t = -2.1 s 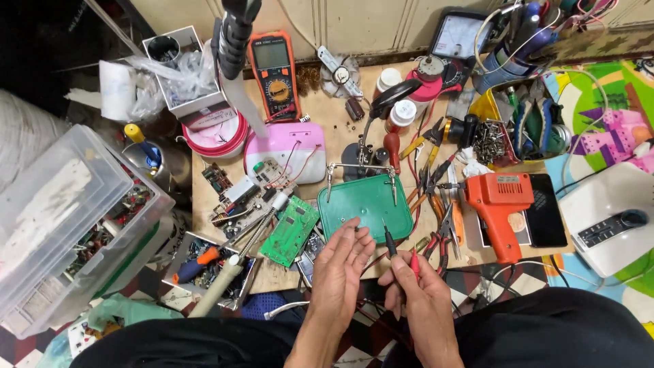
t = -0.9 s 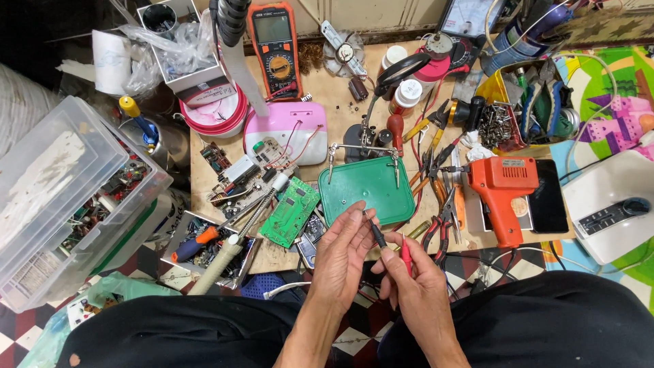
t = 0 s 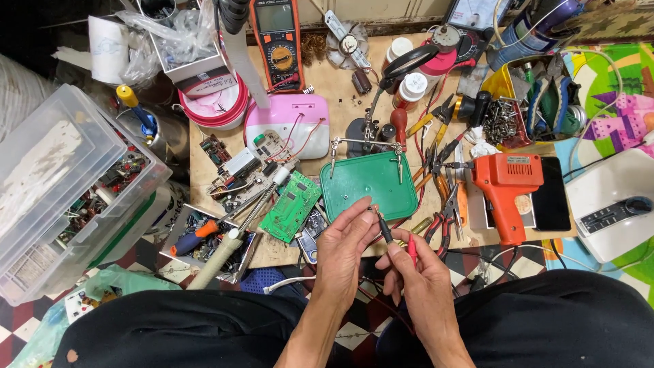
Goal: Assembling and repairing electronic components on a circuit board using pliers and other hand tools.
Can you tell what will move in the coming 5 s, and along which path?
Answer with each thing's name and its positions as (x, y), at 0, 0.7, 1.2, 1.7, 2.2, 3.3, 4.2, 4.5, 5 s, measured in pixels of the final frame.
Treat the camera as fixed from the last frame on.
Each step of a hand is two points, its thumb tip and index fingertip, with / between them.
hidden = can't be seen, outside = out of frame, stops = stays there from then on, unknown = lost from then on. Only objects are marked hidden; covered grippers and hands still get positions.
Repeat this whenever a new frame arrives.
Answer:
black test probe: (385, 230) (387, 230) (391, 230) (387, 231) (387, 231) (381, 234) (366, 259) (363, 259) (361, 266)
right hand: (395, 248)/(389, 231) (397, 248)/(391, 231) (401, 248)/(394, 232) (398, 250)/(392, 234) (398, 251)/(391, 236) (389, 255)/(384, 238) (408, 227)/(400, 202) (385, 221)/(377, 209) (380, 223)/(368, 203)

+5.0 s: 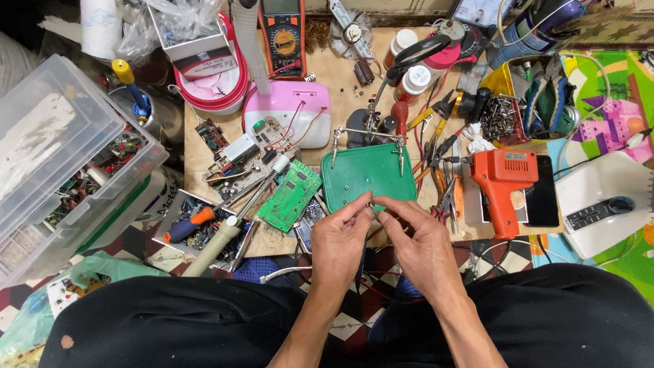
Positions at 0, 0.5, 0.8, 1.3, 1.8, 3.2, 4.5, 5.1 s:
black test probe: (361, 262) (362, 263) (362, 263) (373, 257) hidden hidden (323, 211) (329, 219)
tiny dark electronic component: (371, 204) (369, 207) (372, 207) (372, 205) (377, 200) (373, 207) (392, 196) (356, 202)
left hand: (367, 214)/(366, 192) (368, 216)/(365, 194) (367, 217)/(366, 196) (374, 220)/(361, 194) (359, 209)/(365, 204) (367, 216)/(370, 210) (335, 202)/(333, 196) (341, 211)/(341, 204)
right hand: (383, 219)/(372, 199) (381, 221)/(371, 204) (382, 219)/(371, 204) (384, 219)/(373, 206) (386, 214)/(377, 201) (383, 216)/(375, 207) (395, 208)/(390, 194) (360, 210)/(354, 204)

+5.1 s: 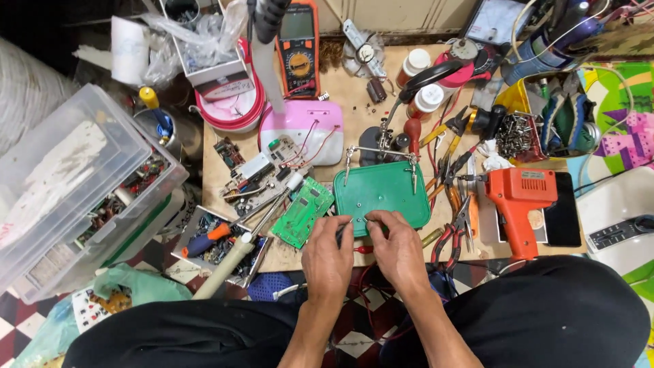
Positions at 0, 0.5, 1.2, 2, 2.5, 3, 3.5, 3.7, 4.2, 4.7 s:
black test probe: (339, 234) (346, 231) (335, 237) (340, 238) (342, 239) (345, 240) hidden hidden hidden (347, 223)
tiny dark electronic component: (366, 218) (368, 223) (363, 221) (366, 219) (360, 222) (360, 223) (360, 223) (359, 224) (359, 224) (389, 212)
right hand: (370, 226)/(364, 219) (372, 232)/(367, 226) (371, 231)/(367, 218) (374, 230)/(366, 219) (369, 232)/(361, 224) (368, 233)/(360, 225) (367, 234)/(360, 227) (367, 233)/(360, 226) (366, 233)/(359, 226) (394, 222)/(388, 210)

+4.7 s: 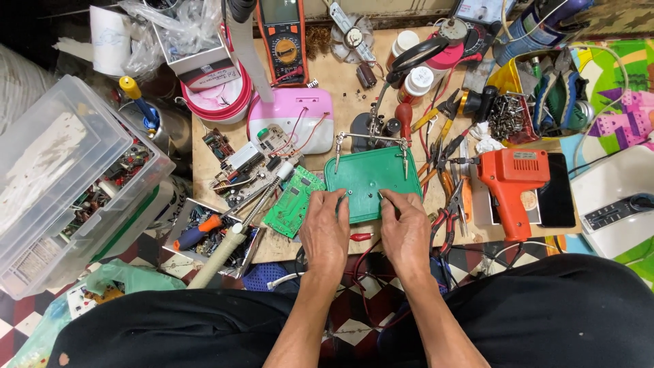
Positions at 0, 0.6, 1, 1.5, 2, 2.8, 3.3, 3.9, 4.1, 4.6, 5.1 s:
black test probe: (338, 205) (325, 205) (330, 212) (329, 212) (327, 216) (324, 222) (334, 222) (335, 223) hidden hidden hidden
tiny dark electronic component: (349, 192) (354, 190) (362, 199) (357, 198) (351, 202) (352, 205) stops
left hand: (345, 201)/(345, 193) (348, 195)/(352, 191) (351, 197)/(357, 200) (351, 197)/(352, 198) (337, 208)/(334, 215) (335, 214)/(339, 201) (347, 214)/(345, 209) stops
right hand: (386, 203)/(379, 192) (374, 207)/(368, 197) (370, 207)/(364, 194) (368, 209)/(360, 197) (359, 211)/(350, 202) (360, 213)/(352, 207) stops

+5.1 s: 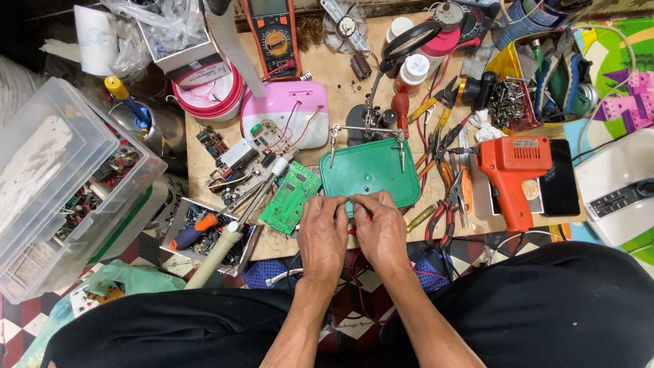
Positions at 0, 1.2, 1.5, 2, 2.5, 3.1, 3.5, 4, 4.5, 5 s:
tiny dark electronic component: (349, 199) (351, 200) (390, 194) (411, 194) (395, 191) (362, 200) stops
left hand: (342, 208)/(347, 201) (345, 210)/(349, 205) (355, 202)/(355, 190) (388, 193)/(387, 186) (359, 190)/(348, 178) (338, 212)/(344, 201) (348, 210)/(352, 200) (352, 210)/(355, 202) stops
right hand: (356, 208)/(349, 201) (360, 210)/(351, 203) (399, 207)/(390, 196) (417, 205)/(411, 193) (402, 203)/(393, 194) (369, 209)/(362, 201) stops

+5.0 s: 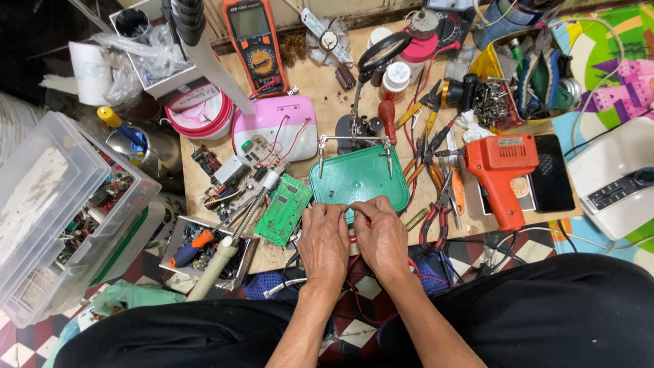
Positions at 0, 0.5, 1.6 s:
black test probe: hidden (333, 224) (370, 267)
tiny dark electronic component: (349, 206) (410, 177) hidden
left hand: (343, 217)/(347, 211) (347, 214)/(345, 206) (362, 247)/(366, 248)
right hand: (357, 215)/(350, 209) (417, 188)/(410, 179) (385, 254)/(380, 250)

